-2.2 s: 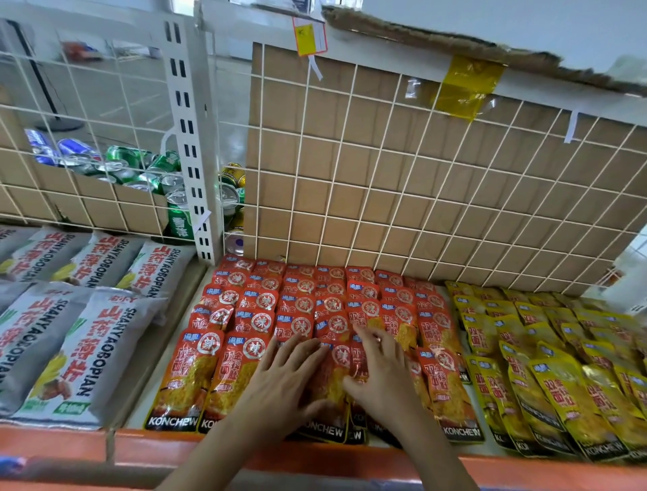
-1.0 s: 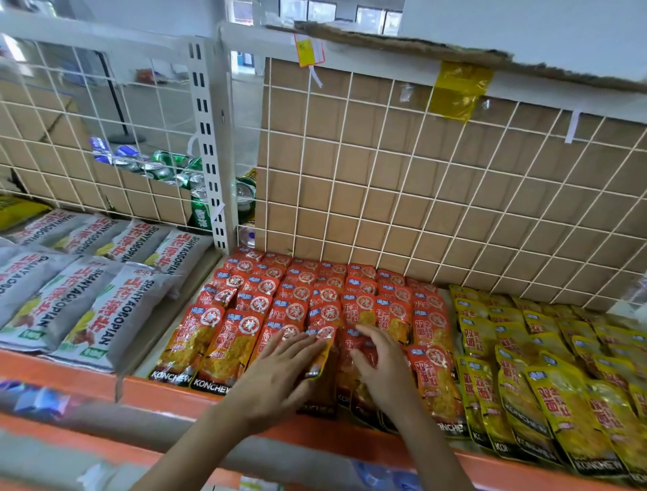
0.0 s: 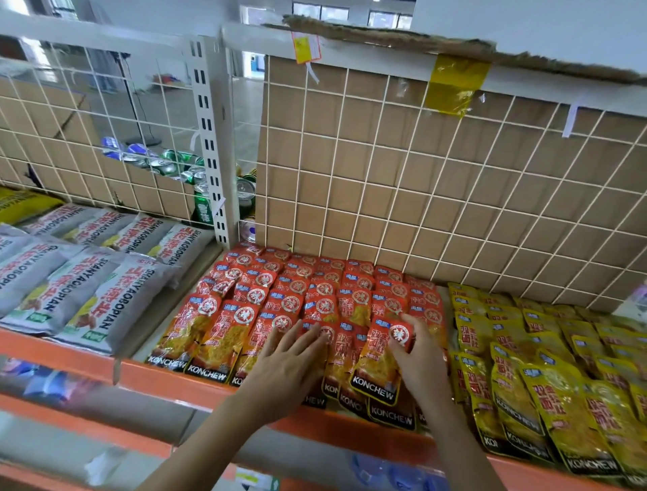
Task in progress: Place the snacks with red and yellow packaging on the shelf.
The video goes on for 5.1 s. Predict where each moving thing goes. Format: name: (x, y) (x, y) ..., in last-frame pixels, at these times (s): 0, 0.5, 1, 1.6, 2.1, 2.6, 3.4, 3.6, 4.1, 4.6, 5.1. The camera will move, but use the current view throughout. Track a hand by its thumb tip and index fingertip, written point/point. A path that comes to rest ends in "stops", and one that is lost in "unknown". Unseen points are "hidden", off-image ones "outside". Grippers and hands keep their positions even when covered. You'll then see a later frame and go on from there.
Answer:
red and yellow KONCHEW snack packet: (382, 359) (386, 372) (384, 380) stops
left hand: (326, 366)/(327, 327) (314, 357)/(306, 351) (308, 386)/(316, 353) (314, 393)/(323, 353) (314, 385)/(320, 355) (316, 382)/(321, 349) (317, 360)/(326, 316) (318, 370)/(318, 352) (318, 364)/(317, 342) (317, 361)/(316, 340) (318, 341)/(312, 340)
right hand: (389, 334)/(401, 310) (381, 342)/(384, 317) (321, 299)/(316, 281) (323, 284)/(322, 288) (321, 294)/(319, 297) (321, 294)/(319, 297) (326, 279)/(325, 279) (330, 276)/(330, 283) (326, 280)/(325, 286) (323, 277)/(324, 274) (317, 296)/(321, 296)

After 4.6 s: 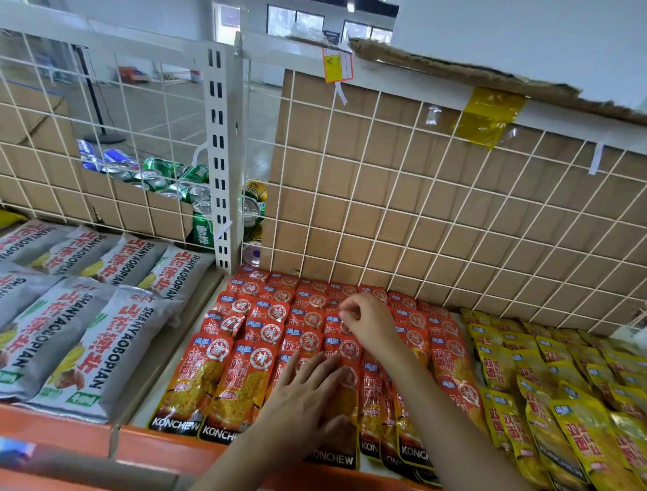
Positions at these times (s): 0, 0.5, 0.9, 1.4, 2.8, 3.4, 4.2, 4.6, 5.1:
left hand: (348, 410)/(338, 380) (348, 386)/(333, 379) (356, 378)/(337, 363) (364, 379)/(358, 331) (364, 376)/(356, 328) (354, 339)/(344, 302) (349, 337)/(345, 300) (329, 368)/(316, 360) (324, 388)/(307, 365)
right hand: (342, 308)/(341, 304) (337, 330)/(340, 329) (347, 310)/(349, 298) (343, 310)/(345, 290) (341, 309)/(351, 313) (341, 294)/(340, 280) (347, 293)/(348, 276) (351, 331)/(355, 305) (338, 374)/(350, 328)

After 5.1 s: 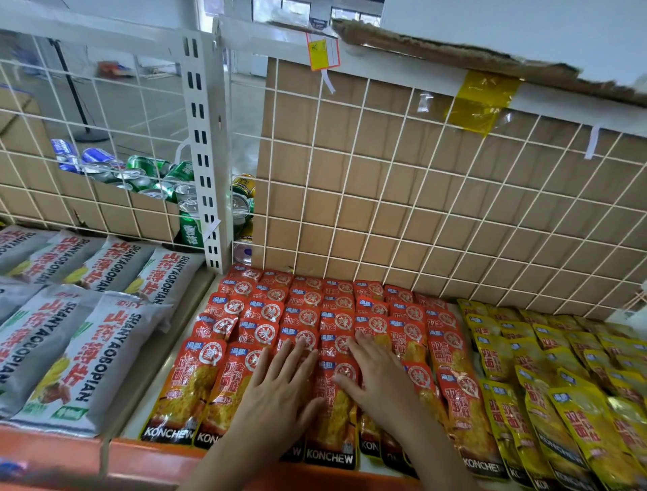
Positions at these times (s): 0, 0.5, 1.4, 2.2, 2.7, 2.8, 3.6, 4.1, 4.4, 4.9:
red and yellow KONCHEW snack packet: (402, 423) (402, 423) (402, 423) (415, 414) (420, 414) (424, 414) (425, 417) (429, 423) (432, 424) (435, 425)
red and yellow KONCHEW snack packet: (369, 423) (369, 423) (369, 423) (382, 405) (389, 411) (393, 411) (392, 415) (398, 415) stops
left hand: (321, 388)/(304, 364) (330, 406)/(326, 371) (335, 397)/(333, 371) (395, 404)/(389, 381) (385, 402)/(398, 390) (383, 400)/(397, 388) (369, 409)/(373, 383) (402, 424)/(384, 392) (409, 462)/(385, 405) (395, 465)/(382, 403)
right hand: (335, 375)/(347, 325) (327, 373)/(340, 327) (385, 351)/(392, 322) (386, 397)/(404, 352) (391, 383)/(412, 344) (390, 378)/(410, 342) (394, 363)/(402, 346) (406, 360)/(402, 347) (390, 366)/(387, 346) (387, 350)/(375, 351)

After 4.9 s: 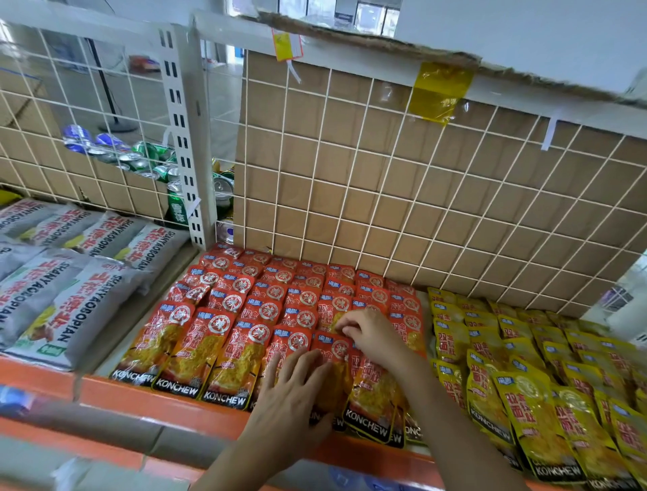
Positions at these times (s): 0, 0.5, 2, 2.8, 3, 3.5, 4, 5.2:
left hand: (331, 423)/(330, 370) (340, 393)/(332, 364) (345, 399)/(333, 353) (341, 402)/(336, 353) (339, 407)/(337, 361) (340, 408)/(337, 360) (343, 384)/(337, 357) (342, 375)/(335, 355)
right hand: (341, 324)/(332, 325) (328, 330)/(327, 331) (345, 356)/(349, 323) (353, 323)/(347, 308) (331, 323)/(335, 321) (336, 312)/(332, 310) (339, 309)/(335, 310) (343, 295)/(338, 297)

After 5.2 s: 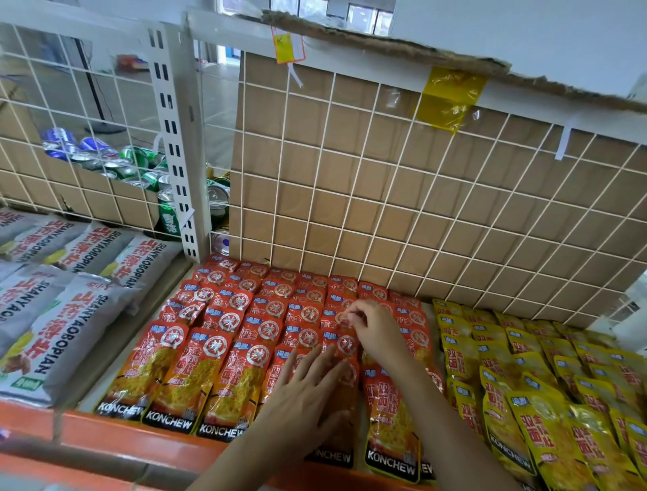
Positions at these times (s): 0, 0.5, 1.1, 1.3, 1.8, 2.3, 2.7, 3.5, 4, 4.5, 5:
red and yellow KONCHEW snack packet: (390, 423) (390, 423) (390, 423) (390, 423) (390, 423) (390, 423) (390, 423) (390, 423) (392, 419) (419, 418) (477, 444)
red and yellow KONCHEW snack packet: hidden hidden hidden hidden hidden hidden hidden hidden hidden (378, 401) (402, 422)
left hand: (350, 401)/(341, 376) (355, 377)/(348, 323) (363, 361)/(353, 311) (365, 361)/(358, 314) (363, 360)/(359, 313) (364, 360)/(358, 313) (365, 359)/(358, 313) (311, 360)/(318, 311) (347, 371)/(337, 357) (365, 394)/(362, 362) (371, 411)/(365, 383)
right hand: (347, 311)/(342, 312) (338, 311)/(337, 301) (351, 294)/(351, 286) (346, 294)/(349, 296) (344, 289)/(346, 293) (344, 290)/(344, 293) (344, 292)/(344, 293) (395, 346)/(400, 324) (401, 389)/(404, 349) (422, 370)/(428, 368) (391, 375)/(403, 363)

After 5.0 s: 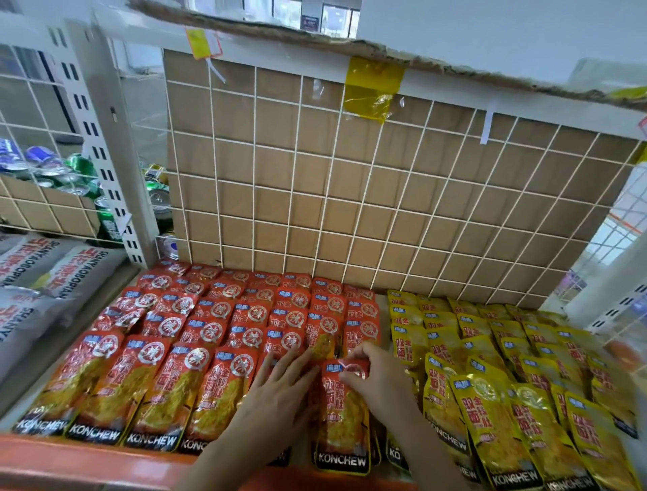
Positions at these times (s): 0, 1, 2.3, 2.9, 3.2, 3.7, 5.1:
red and yellow KONCHEW snack packet: (344, 415) (342, 412) (363, 394) (365, 401) (369, 404) stops
left hand: (316, 406)/(314, 379) (316, 396)/(314, 379) (339, 423)/(324, 402) (333, 427)/(320, 388) (325, 422)/(314, 377) (309, 410)/(290, 366) (328, 392)/(318, 367)
right hand: (334, 368)/(346, 356) (345, 363)/(353, 352) (383, 355)/(366, 350) (346, 379)/(349, 338) (343, 353)/(341, 331) (312, 377)/(322, 354) (328, 313)/(336, 310)

